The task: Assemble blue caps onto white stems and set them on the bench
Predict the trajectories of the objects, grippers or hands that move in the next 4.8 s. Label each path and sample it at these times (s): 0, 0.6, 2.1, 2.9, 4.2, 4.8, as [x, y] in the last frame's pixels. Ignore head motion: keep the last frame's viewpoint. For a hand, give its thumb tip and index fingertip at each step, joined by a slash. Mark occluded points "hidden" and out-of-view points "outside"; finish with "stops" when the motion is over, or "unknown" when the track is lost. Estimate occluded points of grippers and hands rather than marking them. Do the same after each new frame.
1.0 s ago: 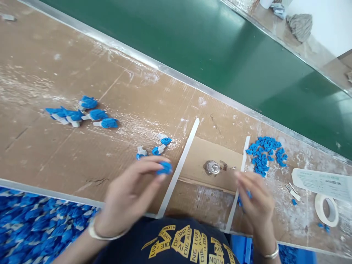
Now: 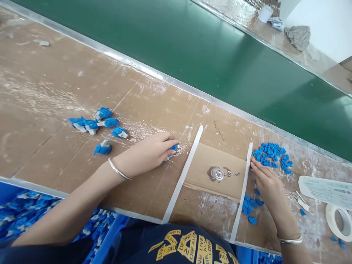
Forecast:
blue and white plastic piece: [174, 148] [183, 180] [209, 194] [178, 180] [125, 155] [125, 155]
blue and white plastic piece: [165, 157] [165, 157] [165, 157] [165, 157] [169, 158] [192, 180]
small blue cap: hidden hidden hidden hidden [224, 177] [226, 188]
left hand: [173, 149]/[177, 148] [188, 184]/[191, 176] [213, 201]/[204, 193] [179, 187]/[178, 174] [167, 161]/[175, 155] [195, 187]/[201, 175]
right hand: [257, 173]/[248, 163] [256, 179]/[248, 167] [214, 203]/[211, 192] [258, 183]/[254, 178] [226, 182]/[225, 170] [227, 193]/[234, 176]

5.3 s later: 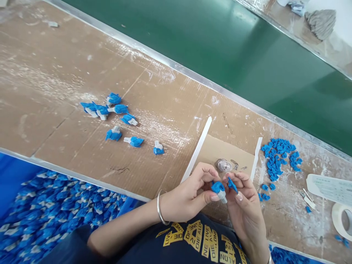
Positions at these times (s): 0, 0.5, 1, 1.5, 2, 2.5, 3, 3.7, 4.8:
blue and white plastic piece: [218, 190] [211, 177] [215, 177] [227, 185] [225, 185] [208, 170] [116, 121] [118, 118] [118, 118]
blue and white plastic piece: [158, 148] [158, 148] [158, 148] [158, 148] [158, 148] [158, 148] [158, 148] [170, 157] [171, 164]
small blue cap: [232, 185] [229, 169] [237, 179] [238, 187] [228, 186] hidden hidden hidden hidden
left hand: [220, 196]/[217, 182] [216, 186]/[216, 176] [222, 185]/[217, 174] [235, 195]/[227, 184] [233, 192]/[224, 185] [205, 176]/[203, 169] [135, 130]/[128, 121] [169, 157]/[173, 156] [169, 171]/[181, 165]
right hand: [237, 191]/[237, 177] [230, 174]/[233, 165] [237, 183]/[241, 173] [239, 193]/[242, 187] [229, 208]/[230, 188] [284, 190]/[282, 188] [275, 197]/[271, 186] [287, 206]/[273, 191] [235, 175]/[223, 164]

